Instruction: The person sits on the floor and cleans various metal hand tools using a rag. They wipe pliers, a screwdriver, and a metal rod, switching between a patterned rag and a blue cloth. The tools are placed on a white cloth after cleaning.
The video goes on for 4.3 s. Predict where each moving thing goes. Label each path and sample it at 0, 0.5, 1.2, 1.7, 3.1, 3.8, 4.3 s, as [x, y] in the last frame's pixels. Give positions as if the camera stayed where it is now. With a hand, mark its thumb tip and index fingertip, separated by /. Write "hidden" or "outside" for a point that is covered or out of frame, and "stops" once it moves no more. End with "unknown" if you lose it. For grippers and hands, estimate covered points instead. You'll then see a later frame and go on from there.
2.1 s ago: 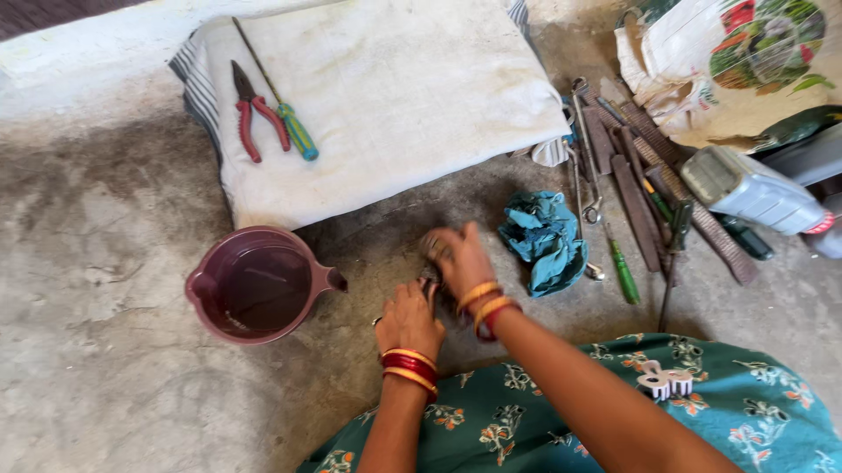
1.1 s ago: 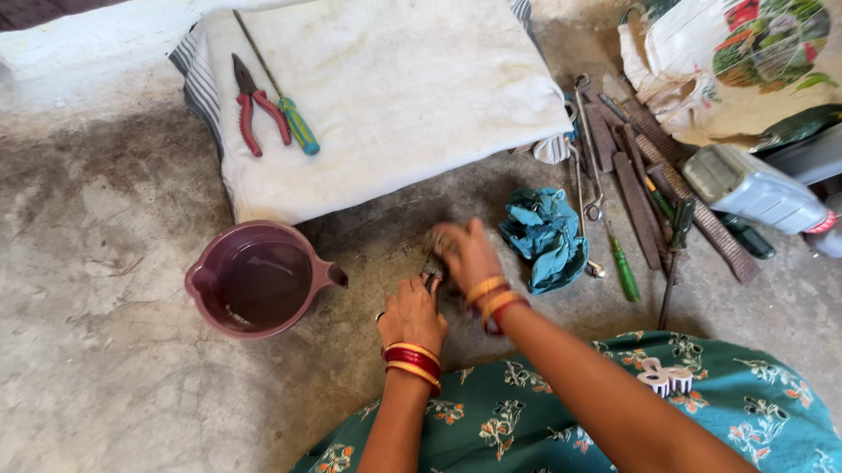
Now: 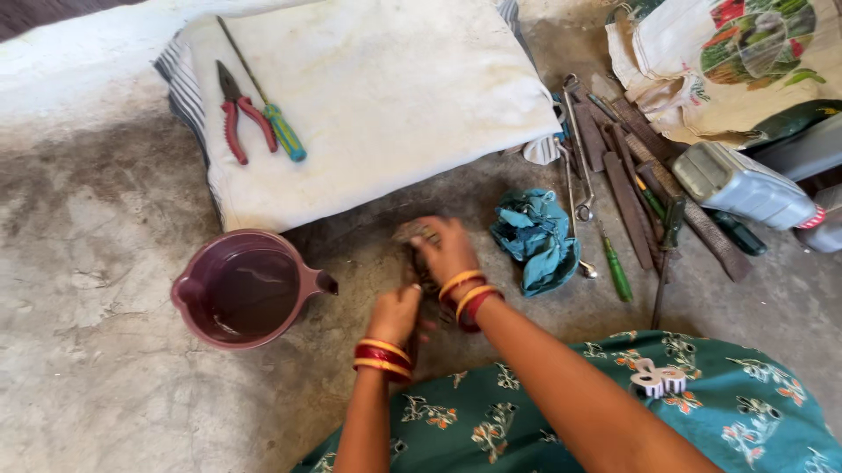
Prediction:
rusty brown pliers: [413, 292] [443, 282] [417, 283] [437, 286] [423, 290] [432, 278] [436, 262]
dirty brown patterned rag: [421, 250] [459, 220] [469, 239] [467, 242] [435, 242] [441, 227] [452, 271]
left hand: [419, 288]/[427, 296] [447, 288]/[447, 271] [404, 278]/[387, 268] [425, 295]/[413, 289] [433, 296]/[413, 290] [435, 308]/[417, 292] [420, 312]/[415, 283]
right hand: [418, 240]/[422, 221] [451, 213]/[457, 196] [488, 207]/[470, 192] [466, 230]/[464, 222] [454, 237]/[455, 227] [438, 233]/[452, 225] [448, 262]/[451, 242]

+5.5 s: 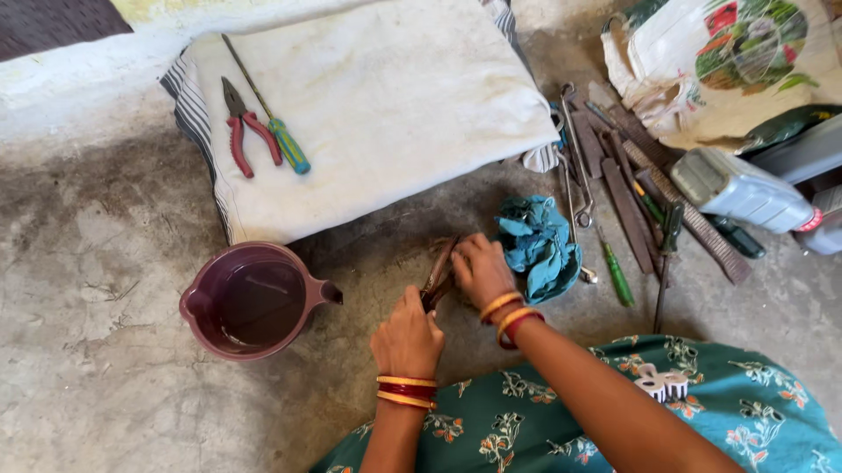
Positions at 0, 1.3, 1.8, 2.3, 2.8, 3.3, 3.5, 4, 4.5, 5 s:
rusty brown pliers: [437, 280] [433, 274] [430, 272] [433, 275] [417, 292] [429, 304] [420, 311] [429, 311] [445, 288] [446, 283]
dirty brown patterned rag: [451, 260] [455, 310] [449, 308] [453, 279] [441, 272] [463, 274] [422, 295] [432, 268] [459, 251] [459, 247]
left hand: [432, 313]/[415, 305] [425, 310]/[408, 299] [424, 312]/[406, 299] [423, 311]/[407, 298] [414, 312]/[410, 313] [406, 318]/[432, 329] [406, 319]/[427, 333] [428, 321]/[420, 311] [440, 322]/[426, 309] [436, 313]/[430, 296]
right hand: [454, 259]/[458, 253] [442, 294]/[442, 285] [436, 292]/[437, 281] [445, 285]/[447, 275] [437, 280]/[438, 272] [449, 257]/[451, 251] [423, 310]/[422, 299] [429, 260]/[433, 255] [453, 240]/[460, 235] [451, 233]/[458, 227]

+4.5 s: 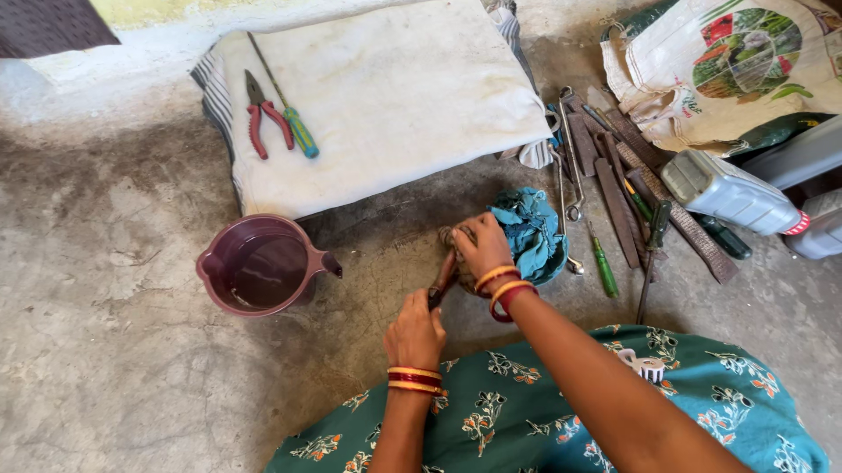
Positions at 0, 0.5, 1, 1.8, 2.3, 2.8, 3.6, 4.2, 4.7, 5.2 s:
dirty brown patterned rag: [459, 246] [460, 241] [441, 259] [473, 228] [456, 236] [461, 235] [469, 234] [468, 234] [462, 238] [452, 251]
left hand: [436, 310]/[424, 298] [433, 302]/[428, 285] [434, 301]/[427, 282] [435, 298]/[427, 279] stops
right hand: [453, 234]/[461, 230] [453, 227]/[460, 223] [438, 259]/[444, 252] [461, 220]/[472, 213] [446, 237]/[449, 231] [443, 250]/[452, 245] [455, 225]/[461, 226] [456, 223]/[462, 223] [446, 230]/[452, 228] [438, 250]/[446, 246]

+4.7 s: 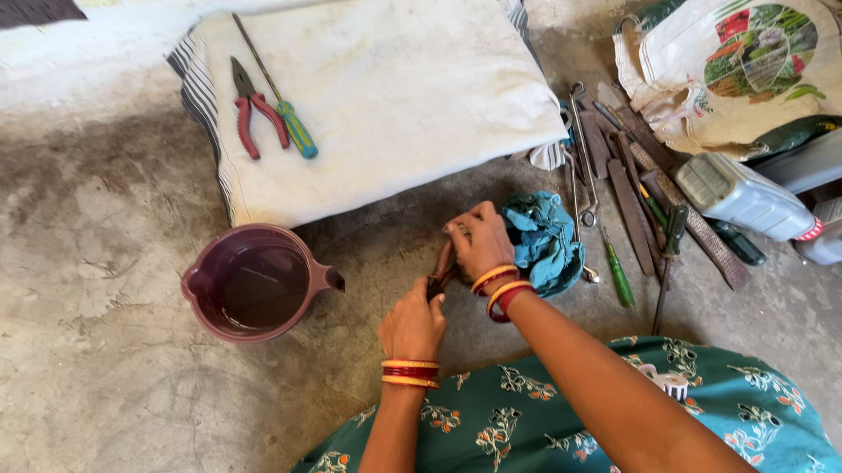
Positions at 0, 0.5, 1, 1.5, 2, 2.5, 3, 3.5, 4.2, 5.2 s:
dirty brown patterned rag: [463, 238] [454, 252] [449, 272] [450, 253] [460, 235] [470, 228] [453, 256] [437, 284] [432, 246] [438, 276]
left hand: [439, 296]/[424, 285] [437, 295]/[424, 284] [437, 295]/[424, 281] [436, 295]/[423, 286] [436, 296]/[423, 286] [427, 297]/[420, 282] [435, 300]/[415, 288] [425, 302]/[408, 286] [409, 296]/[414, 278] [433, 297]/[412, 280]
right hand: [446, 229]/[453, 226] [439, 251]/[448, 247] [433, 266]/[440, 260] [440, 253]/[446, 247] [448, 232]/[454, 228] [458, 215]/[464, 215] [448, 261]/[444, 242] [431, 289]/[424, 269] [436, 253]/[429, 240] [438, 279]/[432, 264]

